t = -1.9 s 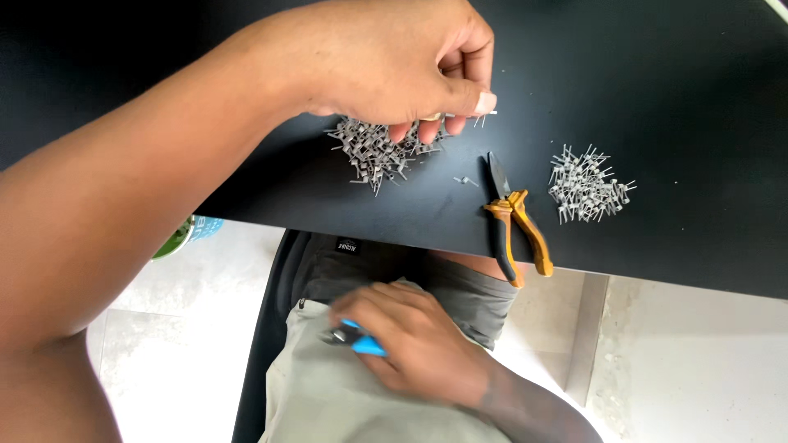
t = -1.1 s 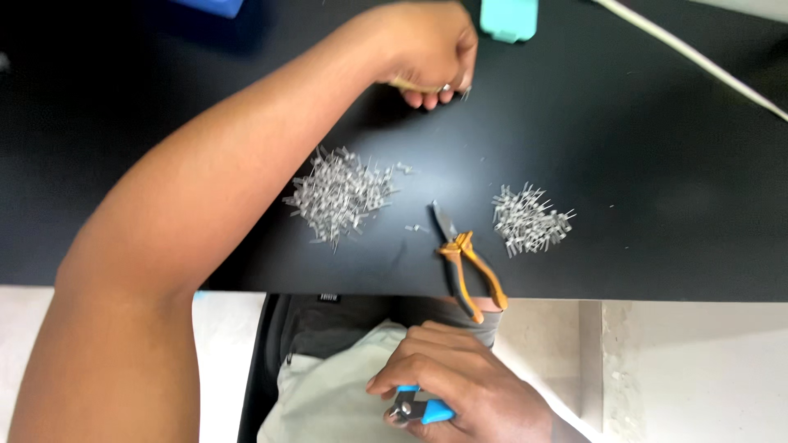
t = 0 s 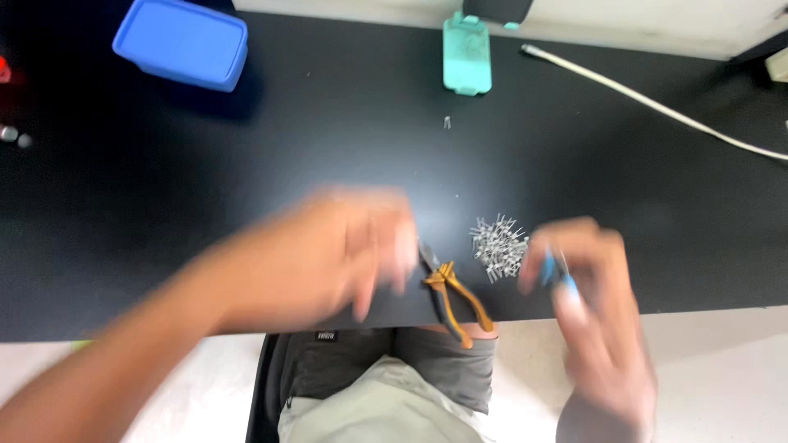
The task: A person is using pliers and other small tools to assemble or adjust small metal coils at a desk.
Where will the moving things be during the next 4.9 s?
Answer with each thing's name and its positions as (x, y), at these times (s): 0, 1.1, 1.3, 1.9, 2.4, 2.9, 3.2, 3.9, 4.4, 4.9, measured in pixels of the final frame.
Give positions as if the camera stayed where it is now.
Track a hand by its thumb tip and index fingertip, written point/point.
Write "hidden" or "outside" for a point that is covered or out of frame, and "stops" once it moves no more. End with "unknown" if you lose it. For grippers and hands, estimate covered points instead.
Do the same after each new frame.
blue-handled flush cutters: (560, 273) (450, 180) (450, 180) (450, 180) (448, 176) (427, 189) stops
orange-handled pliers: (442, 278) (465, 280) (434, 275) (528, 210) (471, 195) (470, 223) (528, 381) (487, 367) (423, 382) (425, 379)
wooden-handled metal rod tool: hidden (384, 424) (381, 419) (374, 397) (374, 398) (378, 399) (374, 381) (382, 383) (343, 372) (346, 362)
small metal coil spring: (403, 264) (403, 264) (403, 263) hidden hidden hidden hidden (426, 354) (389, 341) (391, 337)
left hand: (393, 251)/(392, 284) (422, 424)/outside (418, 415)/(413, 441) (414, 392)/(411, 407) (413, 393)/(410, 407) (417, 395)/(413, 408) (401, 377)/(423, 352) (410, 383)/(419, 357) (368, 366)/(373, 354) (368, 357)/(370, 343)
right hand: (573, 293)/(534, 268) (435, 267)/(432, 262) (409, 258)/(413, 262) (493, 202)/(484, 192) (460, 183)/(465, 180) (473, 211)/(426, 194) (463, 369)/(463, 371) (434, 375)/(481, 346) (398, 384)/(393, 355) (395, 379)/(392, 353)

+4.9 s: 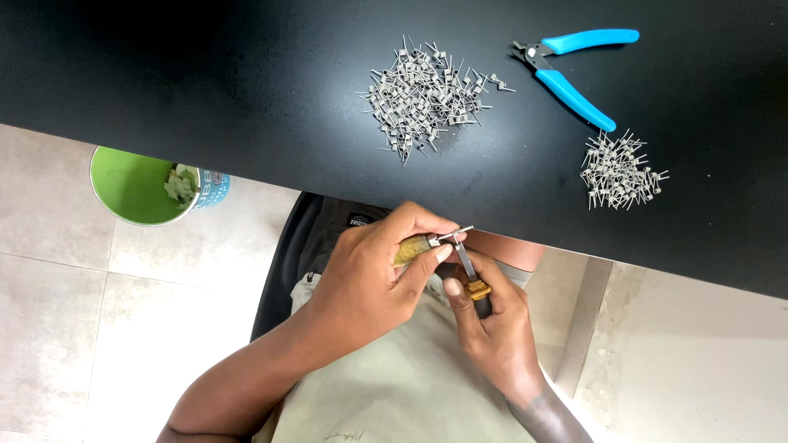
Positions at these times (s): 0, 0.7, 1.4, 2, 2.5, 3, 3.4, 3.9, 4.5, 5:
orange-handled pliers: (478, 288) (496, 294) (498, 305) (506, 312) (522, 341) (542, 334) (576, 331) (538, 325) (615, 302) (515, 302)
wooden-handled metal rod tool: (415, 247) (423, 261) (418, 266) (421, 264) (446, 379) (453, 376) (460, 373) (454, 371) (450, 311) (447, 268)
small metal coil spring: (457, 236) (469, 249) (471, 262) (474, 264) (454, 377) (458, 375) (462, 374) (466, 368) (481, 297) (490, 251)
left hand: (442, 248)/(447, 233) (455, 256)/(459, 253) (466, 252)/(447, 287) (470, 262)/(463, 275) (459, 366)/(425, 414) outside (456, 364)/(440, 414) (470, 359)/(419, 407) (485, 261)/(503, 278) (485, 250)/(482, 266)
right hand: (451, 280)/(448, 253) (465, 285)/(459, 267) (467, 290)/(465, 269) (478, 300)/(478, 276) (498, 333)/(476, 316) (519, 302)/(502, 298) (561, 282)/(523, 273) (525, 309)/(479, 292) (555, 291)/(547, 265) (489, 279)/(484, 251)

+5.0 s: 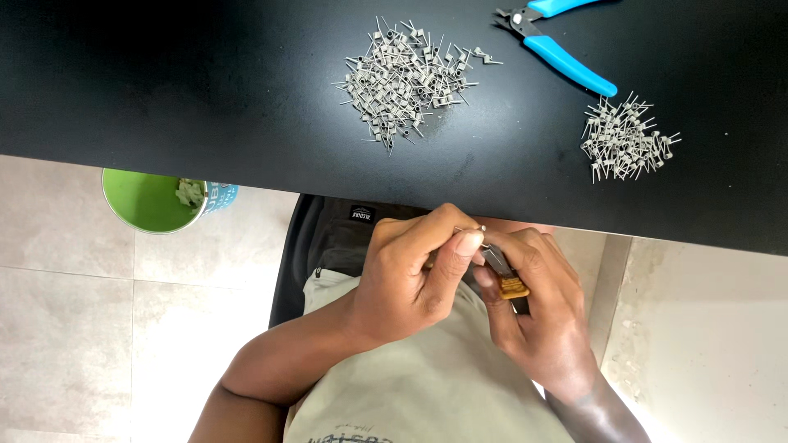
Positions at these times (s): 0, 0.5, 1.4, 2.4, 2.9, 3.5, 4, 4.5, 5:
orange-handled pliers: (512, 287) (529, 284) (529, 283) (530, 279) (490, 289) (492, 282) (492, 282) (493, 282) (513, 294)
wooden-handled metal rod tool: (433, 258) (465, 242) (458, 239) (450, 259) (435, 274) (419, 290) (423, 287) (425, 293) (428, 304)
small metal coil spring: (480, 236) (482, 240) (470, 239) (457, 259) (415, 261) (420, 290) (424, 287) (426, 293) (428, 303)
left hand: (469, 237)/(472, 253) (469, 231)/(465, 274) (459, 226)/(454, 258) (438, 255)/(440, 249) (399, 258)/(405, 258) (409, 277)/(419, 288) (413, 275)/(419, 284) (414, 275)/(422, 286) (418, 291)/(426, 299)
right hand: (484, 265)/(477, 236) (494, 263)/(490, 243) (533, 251)/(486, 240) (560, 229)/(494, 225) (502, 268)/(454, 233) (483, 247)/(448, 229) (501, 236)/(452, 230) (482, 246)/(451, 234) (513, 267)/(483, 243)

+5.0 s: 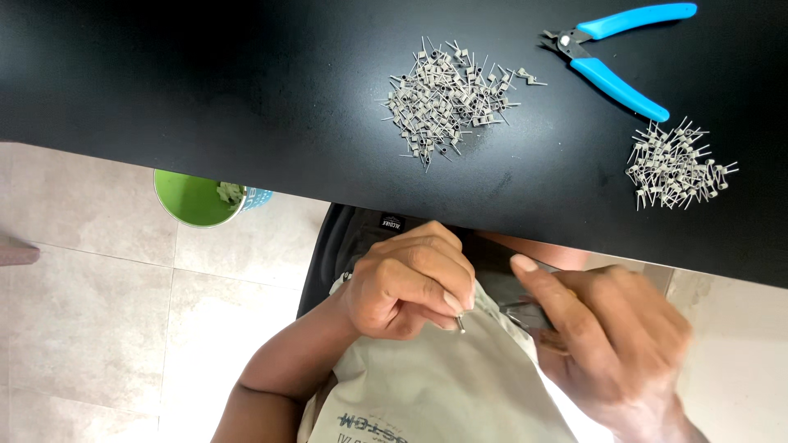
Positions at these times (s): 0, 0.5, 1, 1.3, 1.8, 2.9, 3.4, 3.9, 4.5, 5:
orange-handled pliers: (548, 320) (507, 329) (502, 332) (503, 336) (508, 348) (484, 313) (482, 317) (476, 322) (481, 339) (668, 335)
wooden-handled metal rod tool: (459, 322) (455, 314) (449, 310) (432, 322) (425, 357) (455, 261) (454, 270) (449, 272) (448, 288) (552, 205)
small metal coil spring: (459, 321) (455, 309) (450, 306) (433, 320) (429, 352) (468, 265) (462, 274) (456, 276) (451, 293) (562, 216)
left hand: (450, 308)/(457, 317) (447, 292)/(445, 303) (445, 293)/(441, 301) (431, 295)/(424, 305) (429, 338)/(424, 338) (459, 253)/(440, 277) (456, 262)/(435, 283) (449, 265)/(427, 285) (445, 281)/(429, 296) (544, 189)/(536, 192)
right hand: (550, 292)/(519, 265) (529, 303)/(483, 268) (524, 298)/(476, 274) (500, 311)/(473, 282) (505, 299)/(473, 301) (457, 317)/(459, 286) (455, 315)/(458, 286) (451, 320)/(454, 294) (458, 336)/(458, 299) (629, 327)/(643, 283)

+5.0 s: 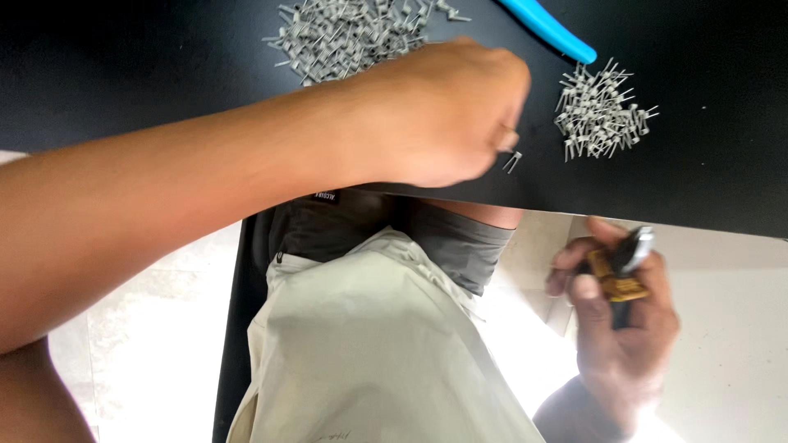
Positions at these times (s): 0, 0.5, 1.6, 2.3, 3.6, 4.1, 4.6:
orange-handled pliers: (622, 281) (597, 163) (535, 120) (569, 267) (428, 269) (433, 270) (447, 273)
wooden-handled metal rod tool: (502, 148) (428, 306) (391, 272) (377, 252) (338, 249) (346, 241) (348, 252)
small metal coil spring: hidden hidden (450, 88) (494, 229) (392, 219) (399, 217) (404, 231)
left hand: (492, 129)/(484, 133) (442, 312)/(413, 323) (422, 281)/(447, 271) (403, 251)/(446, 213) (366, 246)/(374, 232) (367, 238)/(383, 216) (375, 247)/(389, 238)
right hand: (584, 277)/(595, 229) (561, 133)/(565, 130) (498, 89)/(502, 90) (501, 231)/(506, 218) (402, 266)/(406, 228) (402, 264)/(405, 235) (418, 266)/(415, 238)

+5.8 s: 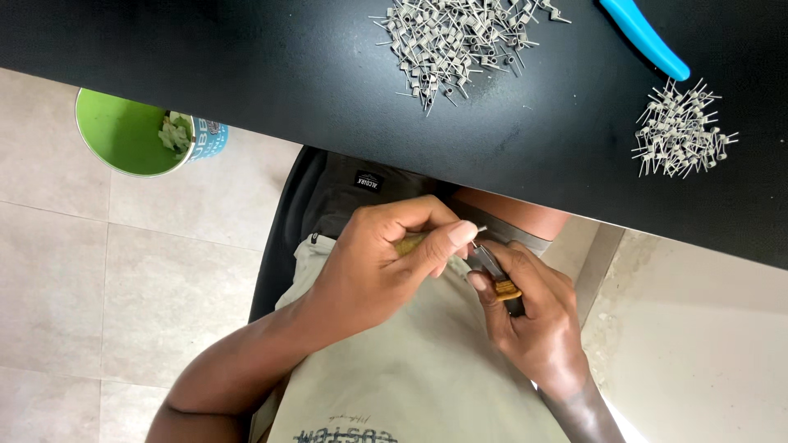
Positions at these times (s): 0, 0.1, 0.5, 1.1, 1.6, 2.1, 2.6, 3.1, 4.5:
orange-handled pliers: (506, 289) (510, 290) (559, 343) (542, 313) (518, 278) (522, 275) (544, 279) (536, 282) (549, 284)
wooden-handled metal rod tool: (412, 245) (414, 245) (462, 365) (454, 367) (487, 220) (485, 221) (454, 271) (481, 240) (453, 257)
small metal coil spring: (475, 237) (477, 238) (462, 366) (470, 358) (490, 221) (491, 222) (494, 243) (488, 238) (455, 257)
left hand: (467, 231)/(460, 262) (467, 231)/(464, 259) (468, 345)/(446, 392) (473, 350)/(428, 402) (480, 226)/(485, 247) (484, 223)/(477, 250) (488, 225)/(483, 282) (486, 225)/(479, 267) (443, 252)/(445, 246)
right hand: (477, 273)/(474, 248) (479, 274)/(478, 250) (526, 326)/(500, 299) (508, 279)/(495, 285) (490, 259)/(489, 221) (490, 256)/(489, 229) (511, 254)/(507, 238) (537, 254)/(501, 235) (559, 246)/(506, 221)

